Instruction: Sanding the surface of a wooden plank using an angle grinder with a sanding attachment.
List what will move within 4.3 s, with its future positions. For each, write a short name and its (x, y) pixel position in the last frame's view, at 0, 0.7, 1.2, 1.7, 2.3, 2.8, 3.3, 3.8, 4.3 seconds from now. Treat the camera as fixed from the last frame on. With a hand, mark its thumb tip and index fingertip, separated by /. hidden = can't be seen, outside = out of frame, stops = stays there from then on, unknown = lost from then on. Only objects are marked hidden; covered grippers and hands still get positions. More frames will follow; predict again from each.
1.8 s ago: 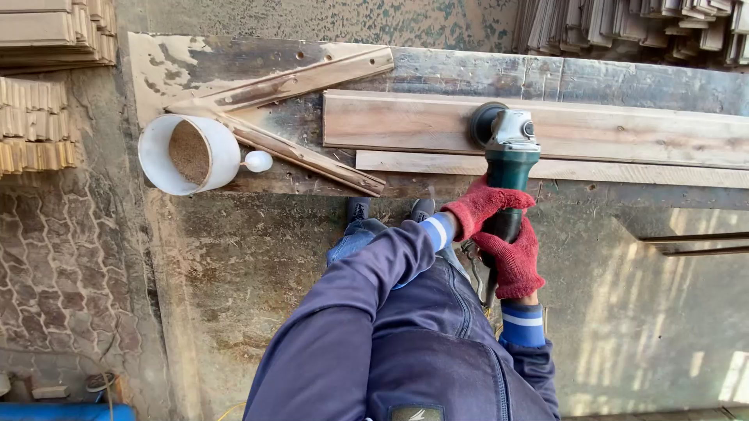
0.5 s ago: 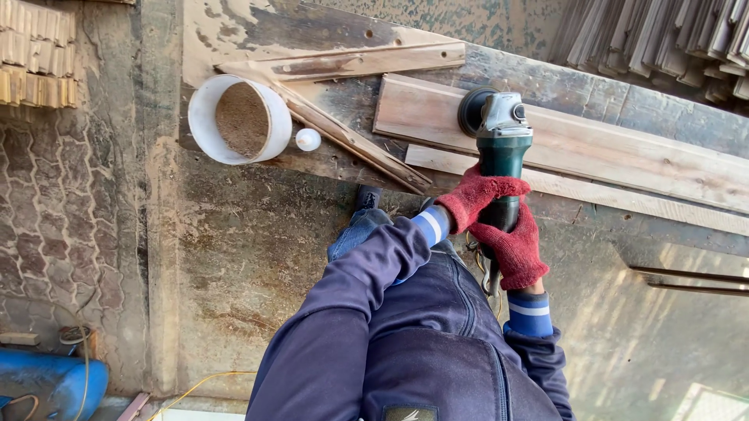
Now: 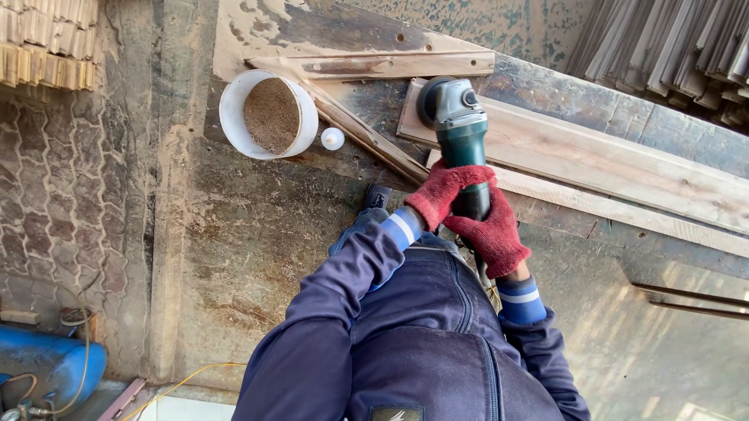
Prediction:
green and silver angle grinder: (461, 143) (543, 171) (477, 154) (581, 196) (518, 165) (430, 148) (581, 207) (510, 184) (459, 167)
left hand: (493, 174)/(476, 159) (560, 205)/(548, 188) (513, 178)/(490, 172) (604, 228)/(586, 214) (543, 196)/(528, 182) (472, 167)/(452, 160) (598, 243)/(582, 223) (534, 216)/(520, 198) (490, 195)/(477, 185)
right hand: (434, 223)/(464, 197) (499, 235)/(525, 230) (459, 233)/(488, 198) (542, 261)/(565, 257) (484, 236)/(510, 221) (428, 227)/(454, 186) (532, 264)/(554, 258) (479, 254)/(506, 237) (444, 246)/(472, 210)

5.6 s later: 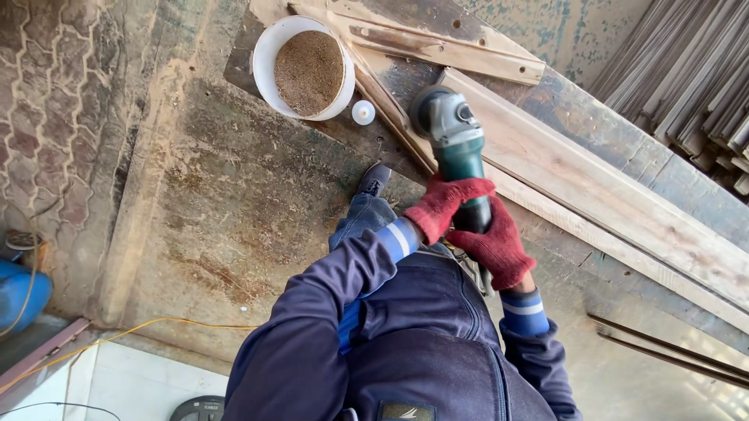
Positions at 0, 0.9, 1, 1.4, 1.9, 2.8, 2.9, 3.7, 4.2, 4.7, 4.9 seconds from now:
green and silver angle grinder: (460, 159) (476, 165) (477, 149) (497, 164) (480, 139) (551, 230) (535, 218) (530, 206) (516, 210) (565, 222) (528, 191)
left hand: (498, 182)/(475, 169) (512, 195)/(495, 181) (512, 179)/(495, 167) (523, 196)/(508, 182) (515, 165)/(494, 154) (561, 266)/(550, 242) (546, 251)/(534, 231) (543, 242)/(532, 227) (537, 247)/(523, 228) (572, 256)/(560, 234) (543, 224)/(532, 210)
right hand: (436, 237)/(465, 207) (450, 245)/(478, 218) (450, 229)/(477, 205) (458, 239)/(488, 220) (449, 215)/(480, 192) (500, 274)/(521, 275) (483, 268)/(508, 266) (478, 264)/(505, 255) (469, 266)/(498, 247) (508, 263)/(528, 265) (470, 248)/(497, 236)

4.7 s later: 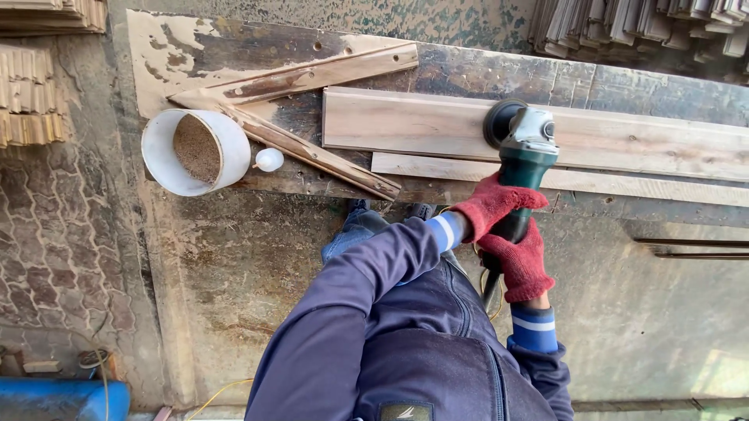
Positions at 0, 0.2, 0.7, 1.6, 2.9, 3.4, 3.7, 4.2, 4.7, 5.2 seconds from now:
green and silver angle grinder: (521, 171) (465, 158) (463, 162) (450, 184) (593, 181) (506, 156) (496, 163) (615, 199) (508, 196) (595, 204)
left hand: (539, 203)/(526, 183) (490, 185)/(480, 173) (497, 186)/(484, 174) (484, 206)/(466, 196) (613, 215)/(589, 194) (527, 180)/(508, 164) (526, 178)/(500, 170) (638, 234)/(611, 211) (550, 216)/(515, 204) (616, 234)/(594, 211)
right hand: (479, 234)/(504, 227) (431, 237)/(459, 213) (442, 236)/(466, 215) (434, 256)/(459, 223) (552, 238)/(570, 230) (485, 232)/(500, 205) (489, 241)/(505, 204) (572, 252)/(587, 248) (501, 264)/(518, 230) (561, 261)/(577, 252)

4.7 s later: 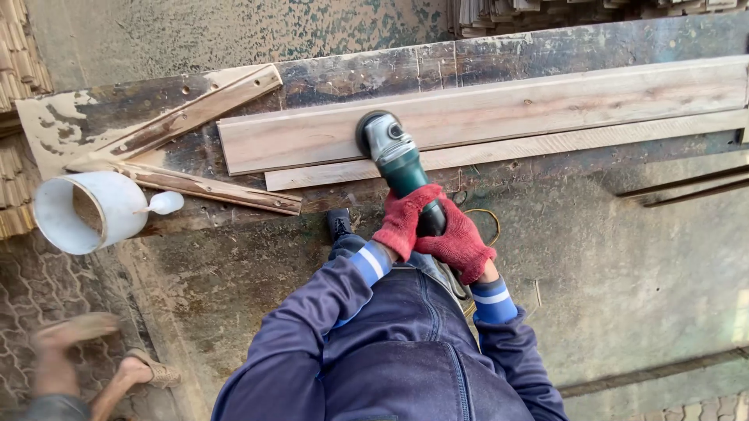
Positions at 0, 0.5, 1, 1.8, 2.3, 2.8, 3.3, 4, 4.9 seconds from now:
green and silver angle grinder: (404, 173) (495, 153) (476, 152) (491, 143) (442, 142) (378, 155) (440, 143) (280, 173) (415, 145)
left hand: (448, 180)/(426, 178) (522, 179)/(503, 161) (507, 172)/(485, 162) (520, 169)/(500, 155) (471, 167)/(455, 153) (411, 171)/(398, 164) (470, 165)/(455, 153) (322, 170)/(316, 175) (438, 167)/(425, 153)
right hand: (409, 243)/(427, 204) (477, 224)/(496, 209) (459, 229)/(478, 206) (474, 220)/(495, 203) (428, 217)/(451, 199) (371, 230)/(396, 202) (431, 219)/(455, 203) (303, 244)/(320, 194) (407, 220)/(430, 201)

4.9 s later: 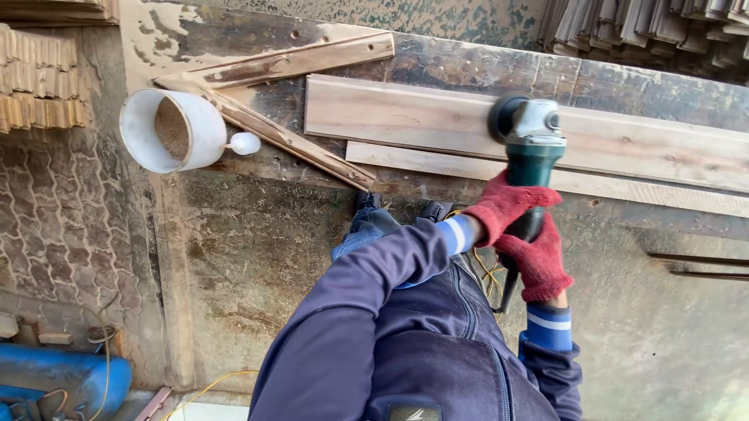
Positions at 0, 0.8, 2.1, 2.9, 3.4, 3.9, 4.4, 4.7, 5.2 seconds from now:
green and silver angle grinder: (529, 166) (504, 175) (379, 148) (627, 205) (545, 170) (355, 137) (487, 163) (528, 183) (407, 170)
left hand: (553, 197)/(533, 176) (546, 205)/(525, 190) (421, 166)/(403, 160) (657, 244)/(628, 216) (578, 203)/(556, 182) (401, 153)/(388, 151) (513, 184)/(500, 175) (555, 219)/(539, 197) (458, 214)/(467, 206)
right hand: (496, 237)/(522, 224) (482, 247)/(508, 215) (386, 229)/(412, 181) (580, 267)/(602, 257) (513, 242)/(538, 228) (366, 216)/(389, 165) (457, 238)/(485, 213) (490, 250)/(518, 241) (411, 249)/(433, 200)

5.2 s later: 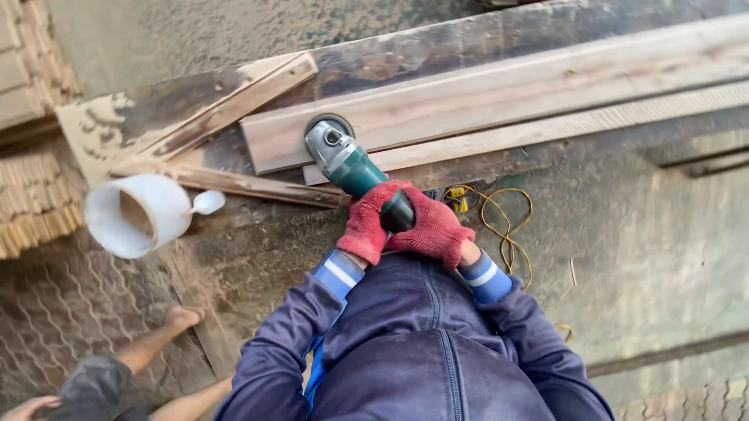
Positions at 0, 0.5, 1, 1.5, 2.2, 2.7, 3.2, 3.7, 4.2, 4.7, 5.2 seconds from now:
green and silver angle grinder: (356, 172) (505, 153) (336, 170) (424, 149) (504, 155) (565, 146) (556, 162) (550, 159) (534, 148) (411, 164) (559, 154)
left hand: (417, 199)/(425, 188) (540, 178)/(517, 161) (404, 180)/(391, 175) (498, 180)/(489, 171) (555, 179)/(531, 170) (599, 171)/(569, 160) (597, 185)/(568, 175) (583, 187)/(552, 173) (571, 171)/(539, 160) (460, 171)/(448, 164) (598, 182)/(575, 168)
right hand: (379, 245)/(392, 192) (483, 226)/(510, 209) (359, 245)/(372, 190) (427, 226)/(445, 179) (509, 229)/(524, 183) (555, 222)/(568, 192) (553, 237)/(561, 205) (548, 230)/(557, 198) (530, 223)/(544, 194) (448, 232)/(447, 179) (543, 234)/(562, 207)

